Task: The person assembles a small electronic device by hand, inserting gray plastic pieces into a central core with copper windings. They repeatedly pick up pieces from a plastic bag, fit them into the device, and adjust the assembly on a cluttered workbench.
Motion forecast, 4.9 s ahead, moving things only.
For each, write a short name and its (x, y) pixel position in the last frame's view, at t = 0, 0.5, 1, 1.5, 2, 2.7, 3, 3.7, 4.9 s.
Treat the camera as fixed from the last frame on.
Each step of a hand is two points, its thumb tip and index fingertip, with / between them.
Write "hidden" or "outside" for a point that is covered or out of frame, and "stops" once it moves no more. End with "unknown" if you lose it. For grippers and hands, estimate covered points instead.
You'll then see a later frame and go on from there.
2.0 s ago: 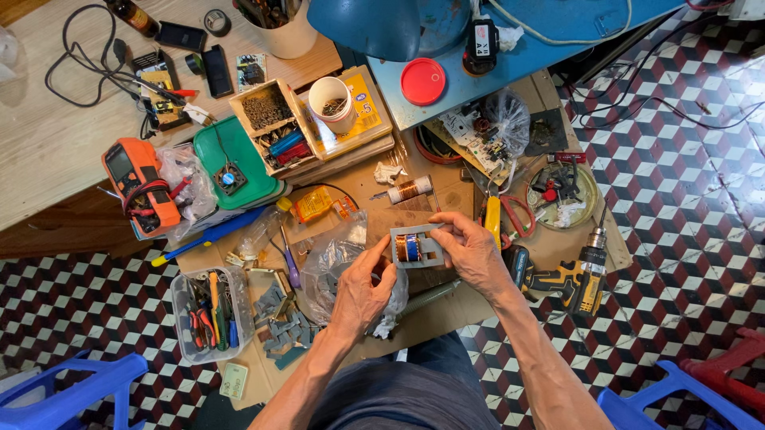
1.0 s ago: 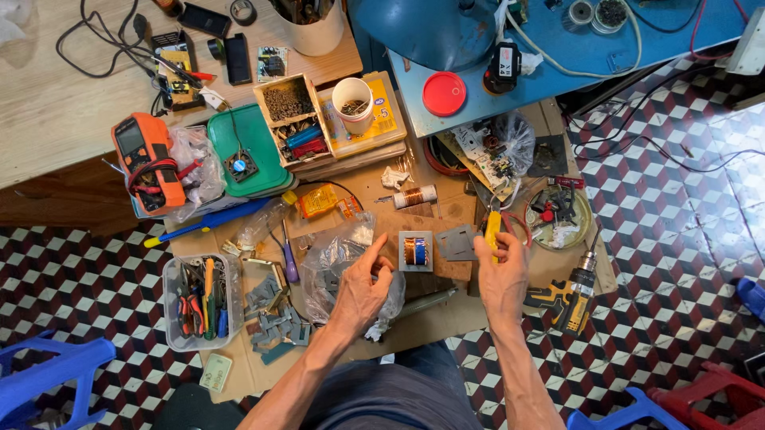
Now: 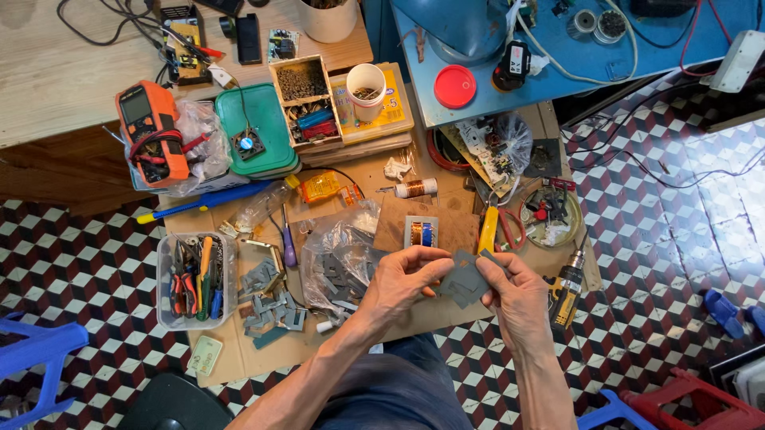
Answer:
gray E-shaped plate: (458, 281) (370, 247) (400, 237) (402, 235) (404, 235) (407, 237) (406, 236) (406, 238) hidden
gray E-shaped plate: (470, 277) (473, 250) (465, 236) (463, 239) (457, 245) (453, 255) (452, 246) (436, 239) hidden
left hand: (446, 267)/(447, 259) (361, 244)/(366, 242) (387, 235)/(388, 229) (389, 231)/(390, 228) (390, 232)/(393, 228) (393, 235)/(393, 231) (392, 236)/(395, 231) (395, 243)/(394, 233) (395, 246)/(395, 225)
right hand: (485, 262)/(481, 259) (483, 231)/(480, 231) (474, 230)/(476, 222) (486, 232)/(481, 230) (474, 233)/(465, 225) (462, 245)/(453, 235) (465, 242)/(461, 223) (449, 234)/(447, 210) (442, 234)/(443, 215)

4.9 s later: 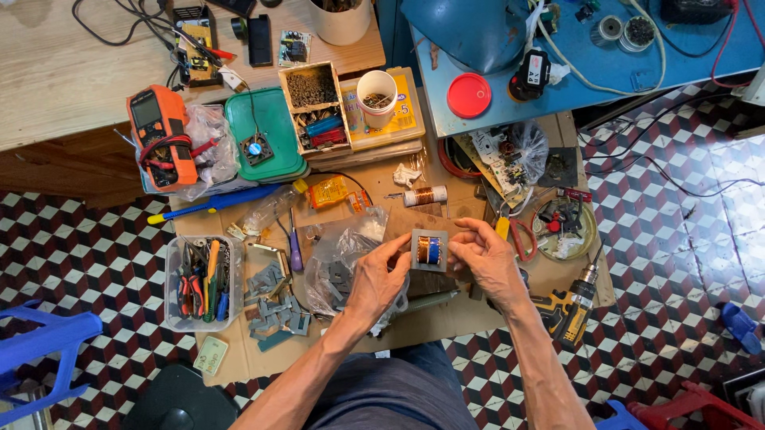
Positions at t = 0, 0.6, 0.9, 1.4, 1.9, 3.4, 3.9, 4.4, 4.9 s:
clear plastic bag of gray plates: (342, 260) (342, 260) (342, 260) (342, 260) (343, 283) (354, 264) stops
gray E-shaped plate: hidden (466, 251) (466, 251) (467, 310) (285, 336) (401, 252) stops
gray E-shaped plate: hidden hidden hidden hidden hidden (487, 289) (473, 262) (460, 256) (463, 254)
left hand: (407, 255)/(408, 233) (408, 280)/(399, 236) (384, 270)/(376, 233) (450, 313)/(456, 299) (289, 332)/(301, 332) (392, 247)/(394, 238) (391, 243)/(397, 237) (392, 246)/(398, 238) (397, 245)/(400, 238)
right hand: (455, 245)/(457, 224) (462, 272)/(474, 241) (463, 253)/(491, 241) (482, 302)/(469, 301) (343, 304)/(338, 288) (500, 297)/(501, 287) (486, 267)/(486, 260) (473, 260)/(472, 254) (478, 255)/(478, 250)

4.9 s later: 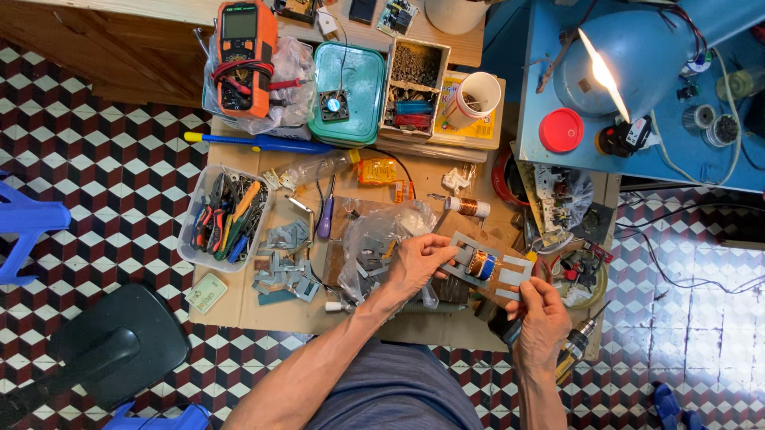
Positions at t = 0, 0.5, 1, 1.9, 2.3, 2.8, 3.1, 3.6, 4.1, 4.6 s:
left hand: (453, 250)/(452, 243) (454, 253)/(455, 248) (464, 263)/(460, 248) (461, 284)/(468, 252) (459, 286)/(471, 255) (366, 269)/(373, 251) (355, 249)/(379, 239) (368, 250)/(376, 238) (358, 253)/(353, 246) (341, 254)/(342, 248)
right hand: (529, 284)/(525, 279) (524, 283)/(520, 274) (511, 279)/(509, 270) (500, 278)/(498, 272) (503, 275)/(499, 274) (380, 301)/(383, 288) (381, 261)/(385, 254) (387, 248)/(388, 247) (398, 256)/(392, 275) (384, 276)/(381, 272)

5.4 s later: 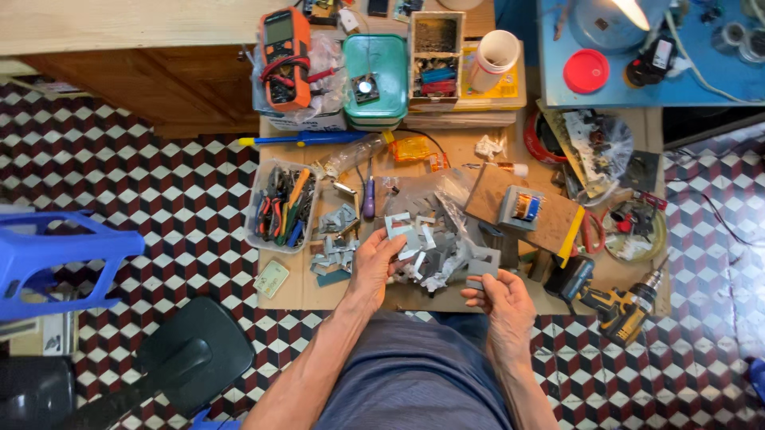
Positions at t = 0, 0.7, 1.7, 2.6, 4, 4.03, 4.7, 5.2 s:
gray E-shaped plate: (403, 234) hidden (507, 210) (509, 208) (513, 212) (514, 212) (519, 209) hidden
gray E-shaped plate: (482, 268) (529, 257) (571, 232) (563, 234) (561, 229) (559, 228) (548, 224) (541, 225)
left hand: (400, 241)/(399, 232) (359, 234)/(358, 235) (500, 202)/(497, 204) (501, 197)/(499, 201) (504, 210)/(500, 205) (505, 209)/(501, 204) (510, 207)/(506, 203) (515, 216)/(512, 194)
right hand: (492, 277)/(489, 271) (541, 275)/(535, 267) (582, 240)/(580, 235) (574, 242)/(572, 238) (574, 235)/(569, 231) (572, 235)/(567, 231) (560, 232)/(554, 227) (555, 232)/(549, 226)

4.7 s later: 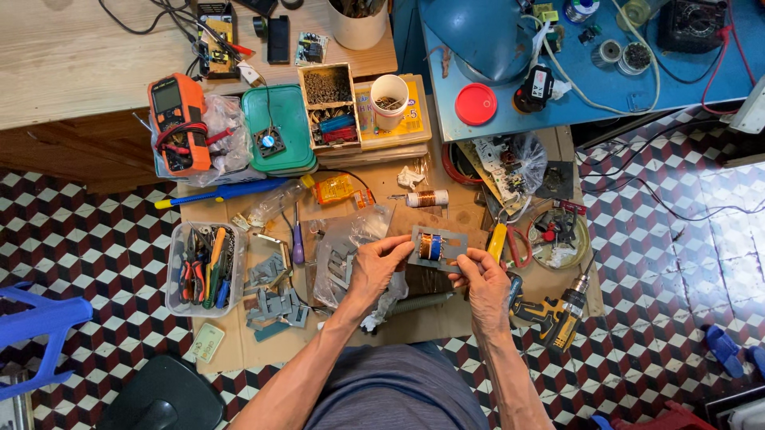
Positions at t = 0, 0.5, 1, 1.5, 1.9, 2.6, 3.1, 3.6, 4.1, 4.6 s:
clear plastic bag of gray plates: (350, 256) (350, 256) (350, 256) (350, 256) (350, 256) (350, 256) (350, 256) (347, 273) (354, 269) (339, 263)
gray E-shaped plate: (453, 251) (447, 253) (441, 254) (438, 254) (437, 254) hidden hidden hidden hidden hidden
left hand: (408, 246)/(410, 239) (412, 255)/(408, 233) (421, 273)/(411, 234) (419, 273)/(405, 238) (421, 273)/(407, 239) (410, 272)/(406, 239) (387, 284)/(391, 254) (335, 281)/(334, 258) (337, 266)/(338, 237) (318, 261)/(320, 253)
right hand: (463, 258)/(460, 252) (458, 258)/(457, 252) (454, 258)/(450, 252) (451, 260)/(447, 254) (449, 260)/(446, 253) (442, 259)/(442, 251) (447, 278)/(453, 257) (365, 295)/(363, 276) (353, 289)/(356, 262) (365, 301)/(362, 290)

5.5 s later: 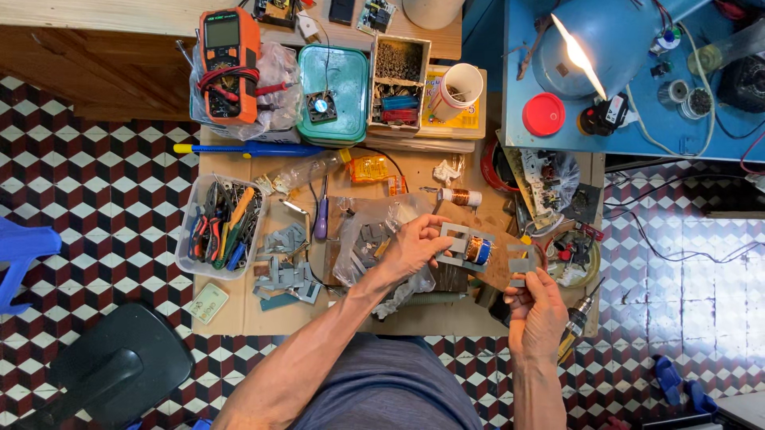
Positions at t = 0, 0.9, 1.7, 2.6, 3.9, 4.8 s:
gray E-shaped plate: (521, 265) (515, 273) (518, 252) (497, 253) (476, 251) (483, 252)
left hand: (447, 239)/(447, 223) (453, 240)/(450, 218) (456, 238)/(450, 219) (456, 243)/(450, 222) (468, 273)/(477, 225) (461, 275)/(474, 227)
right hand: (534, 276)/(530, 269) (530, 283)/(526, 277) (524, 263)/(520, 254) (508, 262)/(505, 256) (489, 260)/(484, 254) (489, 267)/(492, 257)

